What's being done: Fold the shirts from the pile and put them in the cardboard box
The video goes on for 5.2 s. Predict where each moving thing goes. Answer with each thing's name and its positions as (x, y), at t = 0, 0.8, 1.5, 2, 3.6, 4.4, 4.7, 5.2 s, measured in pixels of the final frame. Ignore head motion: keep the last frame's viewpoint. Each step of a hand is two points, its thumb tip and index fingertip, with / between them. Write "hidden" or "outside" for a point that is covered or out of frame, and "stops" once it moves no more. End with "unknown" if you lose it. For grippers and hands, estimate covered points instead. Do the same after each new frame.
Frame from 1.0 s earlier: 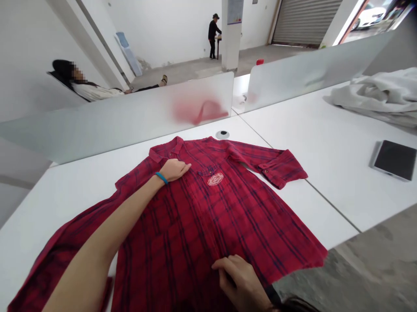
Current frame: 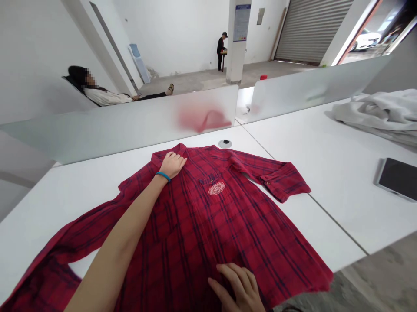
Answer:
red plaid shirt: (199, 225) (199, 208) (200, 218) (195, 223) (193, 220) (190, 215) (190, 213) (191, 211)
left hand: (186, 160)/(183, 164) (191, 166)/(184, 155) (190, 164)/(183, 154) outside outside/(155, 301) (182, 311)/(183, 275) (207, 299)/(205, 267) (215, 299)/(211, 267)
right hand: (226, 285)/(209, 280) (196, 262)/(191, 234) (241, 294)/(236, 261) (317, 298)/(307, 268) (283, 188)/(284, 179) (344, 163)/(350, 160) (343, 162)/(345, 152) (327, 163)/(333, 159)

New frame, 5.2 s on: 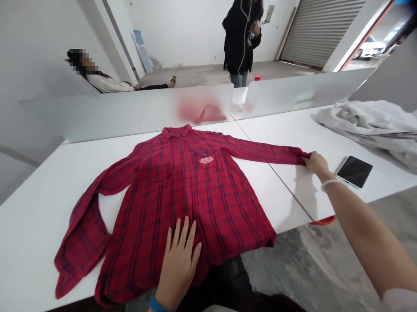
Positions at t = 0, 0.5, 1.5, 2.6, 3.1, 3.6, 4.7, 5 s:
red plaid shirt: (184, 192) (186, 194) (185, 195) (188, 193) (189, 195) (189, 195) (192, 195) (193, 195)
left hand: (196, 245)/(196, 222) (195, 244)/(196, 223) (161, 153)/(171, 156) (161, 159)/(158, 158) (159, 163)/(150, 151) (167, 165)/(165, 158) unknown
right hand: (301, 158)/(307, 155) (308, 139)/(317, 135) (182, 145)/(181, 138) (217, 151)/(219, 144) unknown

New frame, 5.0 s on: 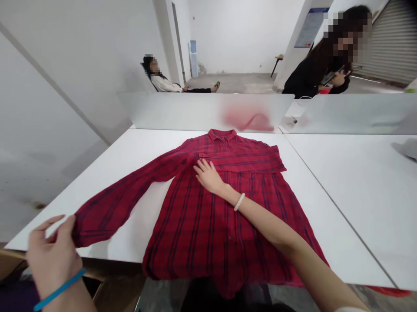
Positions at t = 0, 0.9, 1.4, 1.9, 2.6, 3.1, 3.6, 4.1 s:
left hand: (82, 218)/(66, 208) (182, 158)/(182, 150) (188, 161)/(189, 152) (183, 161)/(186, 153) (200, 162)/(197, 154) (194, 163)/(187, 155) (228, 168)/(226, 158) (185, 158)/(180, 152)
right hand: (193, 178)/(190, 169) (198, 120)/(193, 118) (247, 141)/(248, 132) (255, 154)/(255, 148) (257, 155)/(258, 150) (244, 160)/(248, 153) stops

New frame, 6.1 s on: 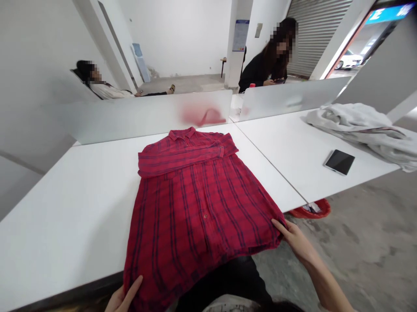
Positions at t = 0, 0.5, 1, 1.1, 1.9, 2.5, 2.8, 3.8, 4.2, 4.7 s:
red plaid shirt: (197, 191) (200, 212) (193, 185) (191, 182) (189, 175) (191, 174) (192, 171) stops
right hand: (270, 220)/(266, 225) (298, 261)/(294, 268) (254, 156)/(258, 158) (243, 145)/(246, 147) (206, 153)/(203, 150) (205, 147)/(208, 146) (212, 136)/(213, 137) (218, 154)/(216, 146) (217, 187)/(206, 177) (242, 178)/(231, 169)

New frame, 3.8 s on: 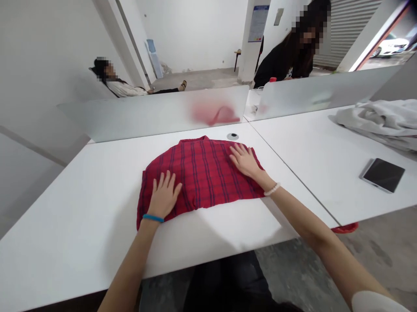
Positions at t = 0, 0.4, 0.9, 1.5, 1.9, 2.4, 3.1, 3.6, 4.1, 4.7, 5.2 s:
red plaid shirt: (201, 175) (201, 175) (201, 175) (202, 190) (207, 198) (217, 206) (219, 206) (192, 208) (185, 212) (180, 212) (177, 215)
left hand: (180, 185)/(174, 174) (175, 207)/(178, 192) (157, 214)/(171, 199) (219, 237)/(210, 211) (270, 223)/(273, 207) (292, 246)/(295, 226) (223, 185)/(218, 173) unknown
right hand: (230, 158)/(229, 149) (228, 195)/(216, 184) (257, 187)/(245, 175) (280, 208)/(266, 197) (301, 229)/(296, 213) (296, 224)/(280, 217) (297, 218)/(294, 210) (187, 191)/(192, 170) (150, 235)/(150, 207) (172, 245)/(169, 222) (187, 240)/(185, 217)

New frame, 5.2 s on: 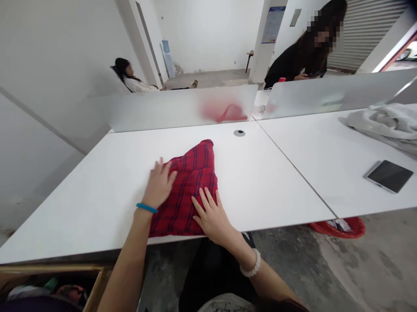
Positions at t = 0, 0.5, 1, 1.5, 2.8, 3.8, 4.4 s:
red plaid shirt: (186, 192) (186, 192) (186, 192) (186, 192) (186, 192) (188, 196) (157, 225)
left hand: (175, 176)/(172, 165) (182, 173)/(175, 164) (213, 166)/(211, 156) (211, 155)/(206, 148) (152, 216)/(159, 208) (175, 223)/(171, 222) (137, 265)/(131, 266)
right hand: (192, 217)/(191, 197) (196, 221)/(194, 201) (196, 222)/(196, 202) (196, 221)/(196, 202) (237, 219)/(229, 205) (201, 171)/(199, 170) (168, 184)/(164, 170)

